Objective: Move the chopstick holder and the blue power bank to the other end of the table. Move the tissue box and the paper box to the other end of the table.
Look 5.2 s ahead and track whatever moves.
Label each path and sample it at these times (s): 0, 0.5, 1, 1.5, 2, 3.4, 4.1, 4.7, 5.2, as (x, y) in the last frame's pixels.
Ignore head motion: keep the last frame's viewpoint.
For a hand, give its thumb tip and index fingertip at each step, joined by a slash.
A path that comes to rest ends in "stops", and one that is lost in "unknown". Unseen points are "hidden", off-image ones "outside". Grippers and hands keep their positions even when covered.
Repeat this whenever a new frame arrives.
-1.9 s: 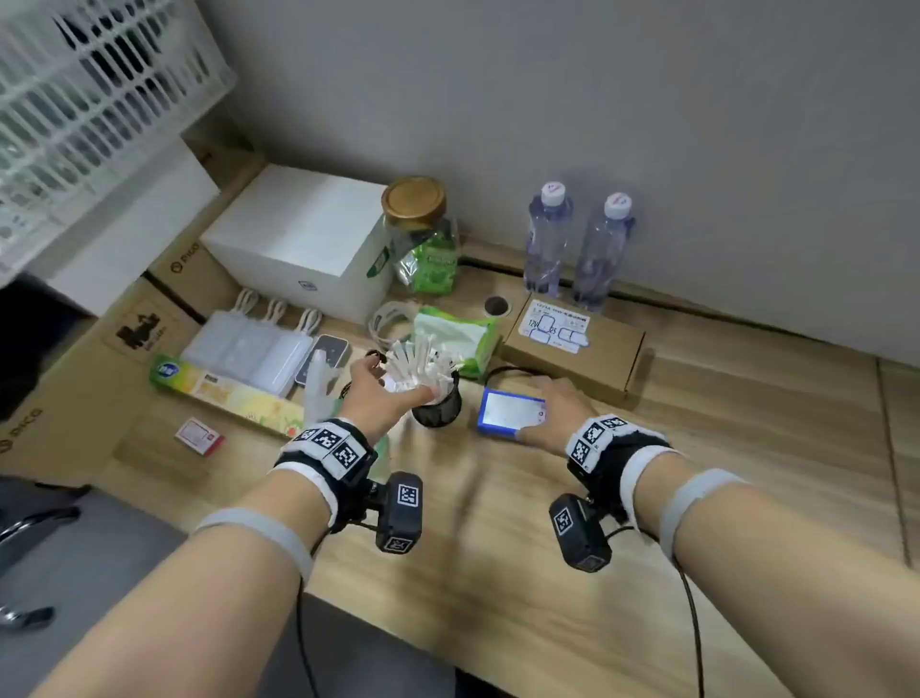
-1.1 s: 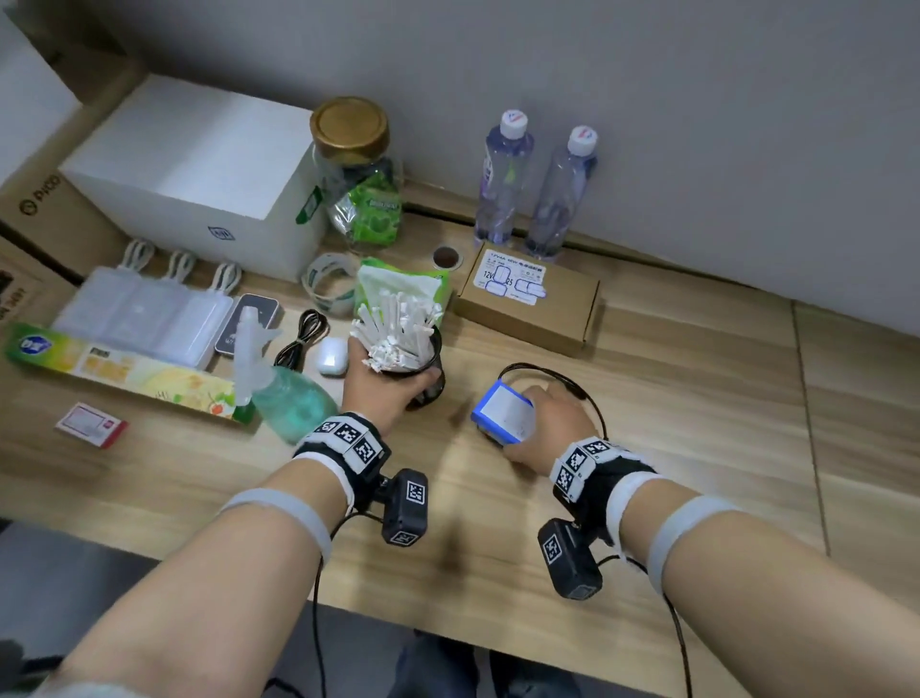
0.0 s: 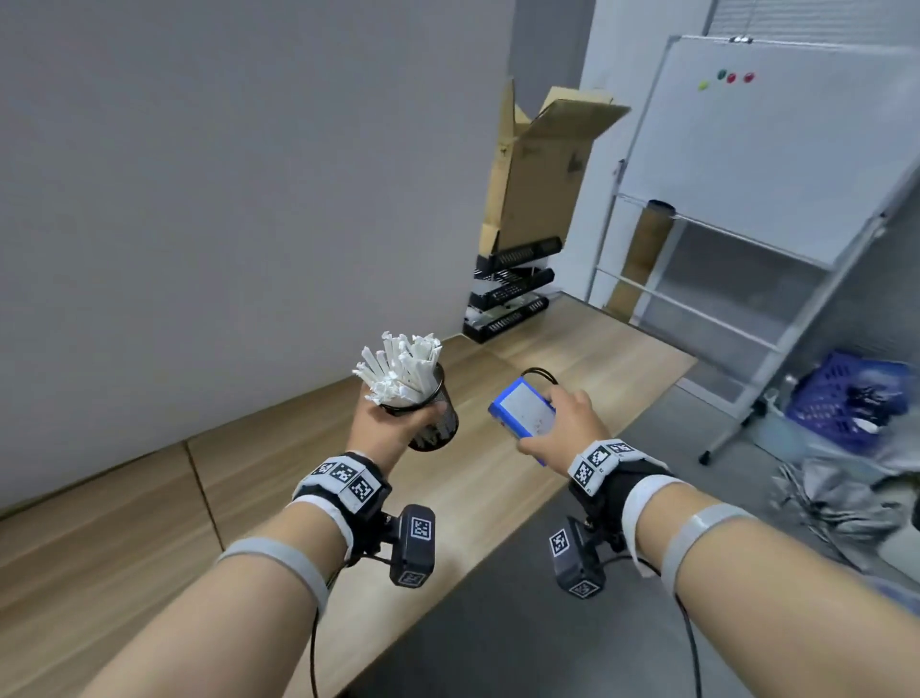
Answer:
black mesh holder with wrapped chopsticks: (413, 393) (529, 335) (544, 306) (548, 320) (548, 316) (550, 297) hidden hidden hidden
blue power bank with cable: (522, 410) (607, 362) (619, 299) (592, 314) (568, 303) stops
left hand: (445, 409)/(411, 372) (559, 340)/(527, 319) (571, 302)/(541, 292) (574, 315)/(550, 308) (573, 308)/(550, 307) (544, 323)/(534, 323) (424, 516)/(415, 499) outside outside
right hand: (521, 446)/(541, 409) (604, 366)/(608, 367) (609, 293)/(611, 303) (593, 304)/(598, 313) (581, 306)/(581, 302) (573, 314)/(570, 319) (454, 416)/(457, 423) (141, 645)/(144, 658) outside

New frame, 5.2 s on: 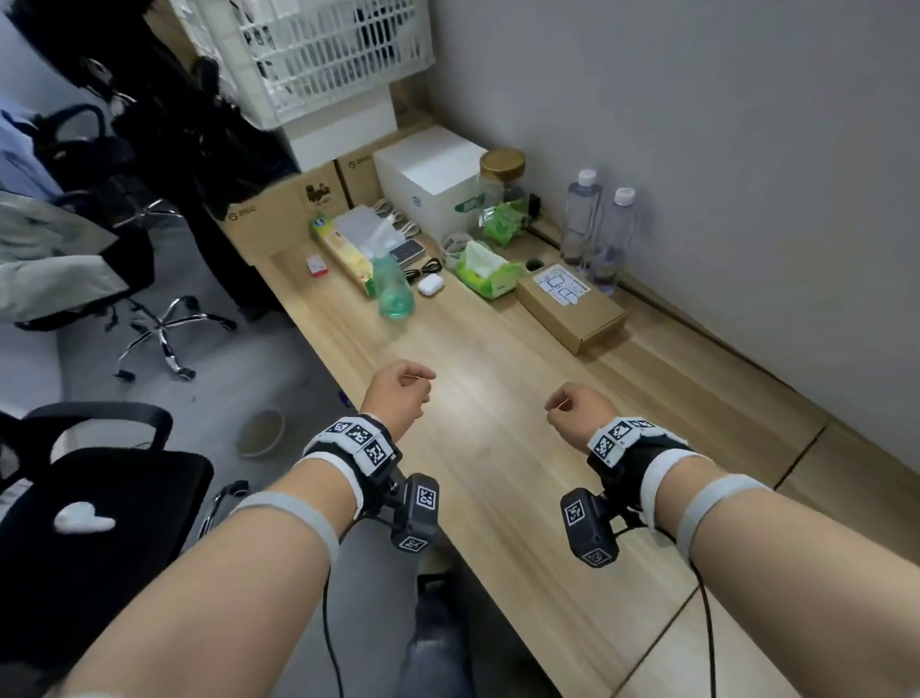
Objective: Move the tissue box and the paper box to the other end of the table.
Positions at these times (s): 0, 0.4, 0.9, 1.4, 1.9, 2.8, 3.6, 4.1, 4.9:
green tissue pack: (487, 269) (487, 269) (499, 265) (517, 266) (595, 327) outside outside outside hidden
flat brown cardboard box with white label: (569, 305) (569, 305) (565, 302) (575, 310) (645, 382) hidden hidden outside hidden
left hand: (420, 385)/(433, 380) (479, 314)/(476, 310) (506, 282)/(500, 285) (514, 288)/(519, 284) (574, 339)/(575, 336) outside outside outside unknown
right hand: (551, 414)/(548, 412) (570, 372)/(581, 368) (573, 319)/(583, 343) (593, 335)/(611, 335) (673, 416)/(708, 432) unknown

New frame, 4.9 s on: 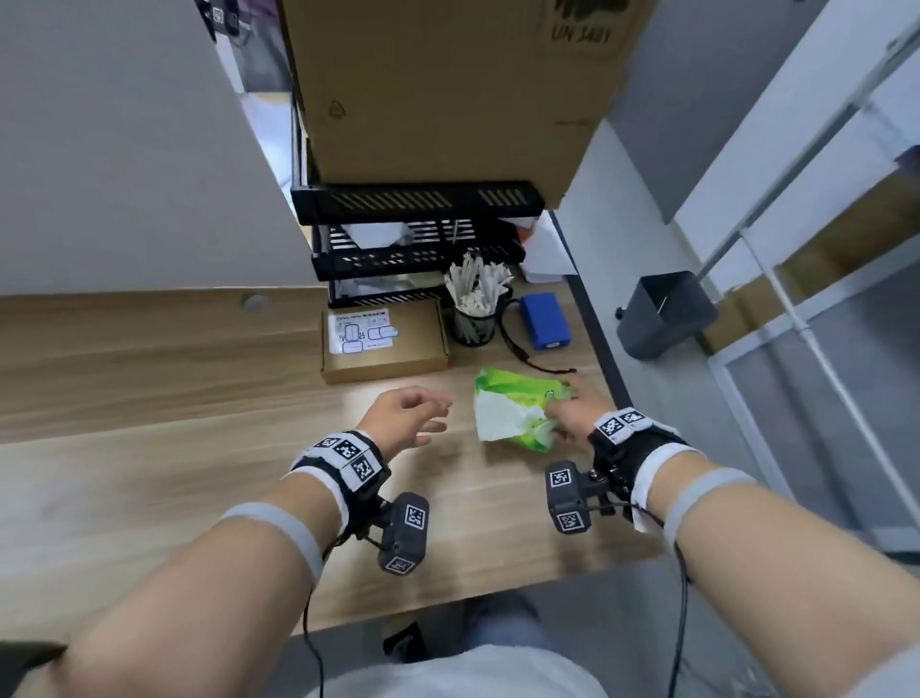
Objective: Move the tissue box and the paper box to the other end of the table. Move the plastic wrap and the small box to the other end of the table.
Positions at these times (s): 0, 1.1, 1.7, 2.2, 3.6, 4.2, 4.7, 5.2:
left hand: (441, 405)/(450, 405) (349, 406)/(353, 409) outside outside outside outside outside outside
right hand: (549, 409)/(549, 386) (449, 324)/(443, 334) outside outside outside outside outside outside

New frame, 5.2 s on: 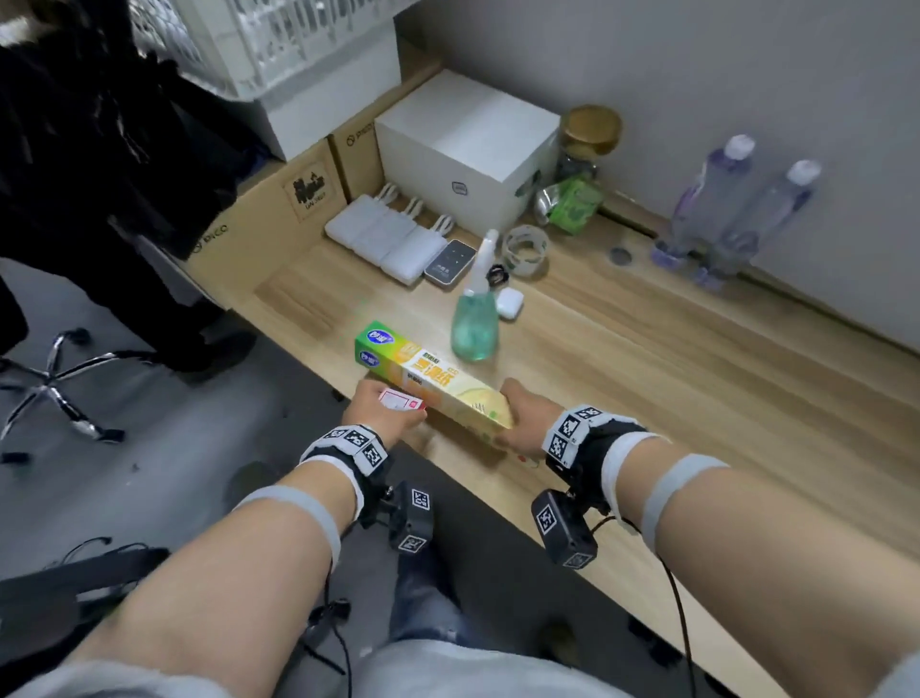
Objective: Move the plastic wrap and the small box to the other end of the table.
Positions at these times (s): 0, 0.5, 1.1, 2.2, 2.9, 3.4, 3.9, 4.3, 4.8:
long yellow-green plastic wrap box: (434, 379) (803, 498) outside outside outside outside stops
small red and white box: (401, 400) (690, 466) outside outside outside outside outside outside hidden
left hand: (424, 416)/(402, 402) (720, 497)/(673, 442) outside outside outside outside outside outside outside
right hand: (491, 435)/(500, 395) (875, 610)/(914, 591) outside outside outside outside outside outside outside

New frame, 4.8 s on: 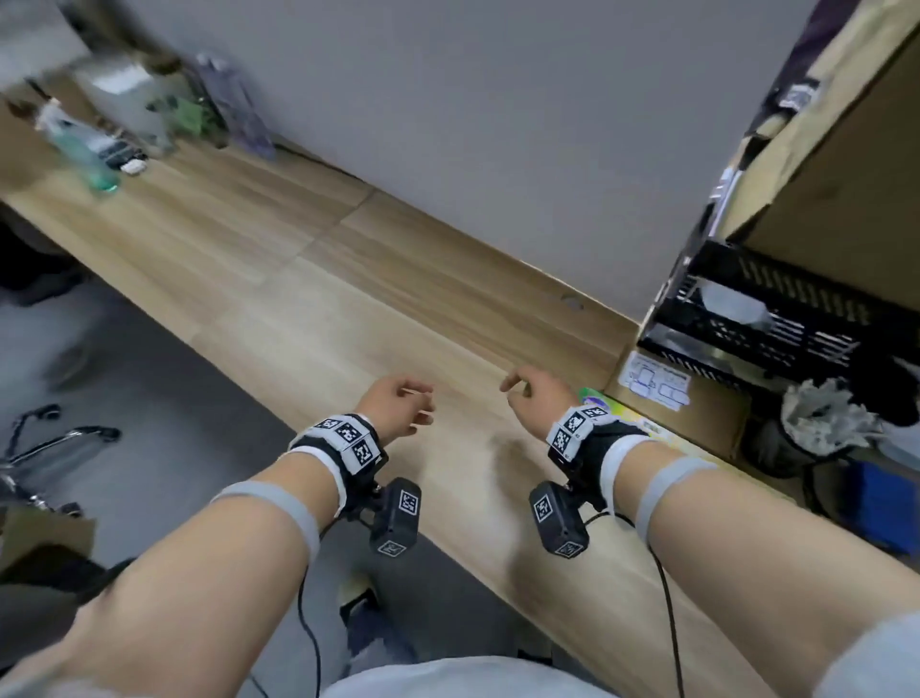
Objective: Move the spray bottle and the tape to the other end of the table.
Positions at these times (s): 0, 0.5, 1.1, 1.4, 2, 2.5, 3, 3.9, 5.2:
green spray bottle: (86, 158) (86, 158) (86, 158) (86, 158) (86, 158) (84, 151) (90, 154) (84, 122) (367, 412)
roll of clear tape: hidden (162, 141) (162, 141) (162, 141) (162, 141) (162, 141) (157, 140) (138, 156) (360, 563)
left hand: (426, 396)/(432, 391) (43, 325)/(64, 319) outside outside outside/(1, 146) (78, 153)/(84, 147) (90, 157)/(99, 155) (79, 137)/(106, 134) (352, 446)/(387, 423)
right hand: (514, 396)/(502, 395) (183, 301)/(175, 310) (89, 255)/(76, 262) (60, 211)/(49, 217) (63, 161)/(54, 161) (119, 164)/(117, 163) (143, 150)/(143, 128) (101, 157)/(127, 135) (318, 534)/(373, 564)

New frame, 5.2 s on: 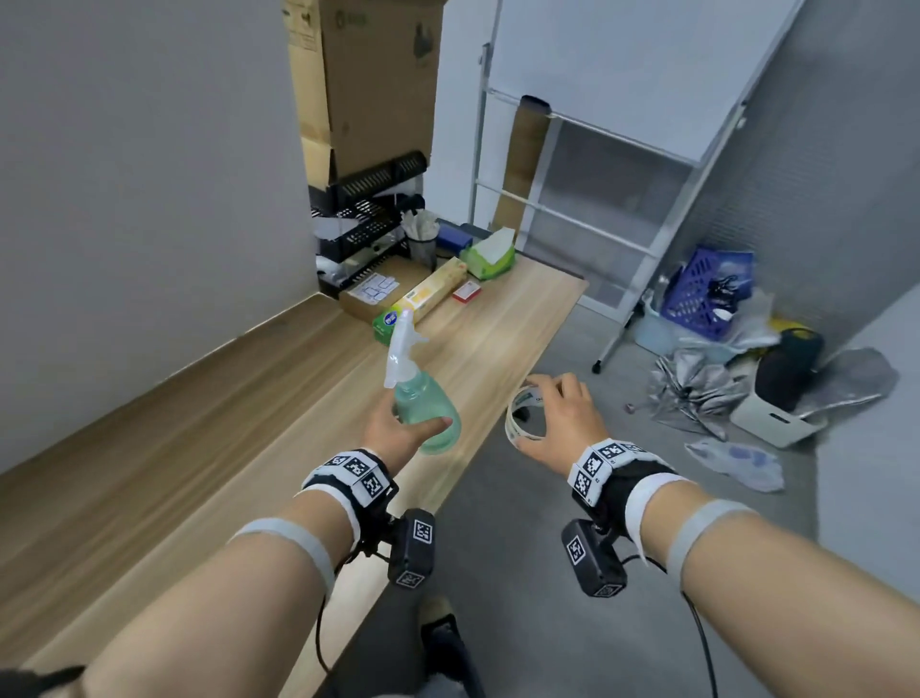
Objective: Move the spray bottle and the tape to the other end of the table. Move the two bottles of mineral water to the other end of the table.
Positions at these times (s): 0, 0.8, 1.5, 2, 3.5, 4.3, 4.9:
green spray bottle: (421, 400) (409, 318) (427, 297) (433, 306) hidden hidden hidden
roll of clear tape: (528, 414) (467, 314) (442, 304) hidden hidden hidden hidden
left hand: (446, 420)/(423, 401) (427, 331)/(399, 328) (429, 327)/(400, 324) (366, 346)/(341, 343) unknown
right hand: (516, 440)/(533, 386) (468, 320)/(462, 291) (451, 309)/(430, 285) (427, 287)/(404, 231) unknown

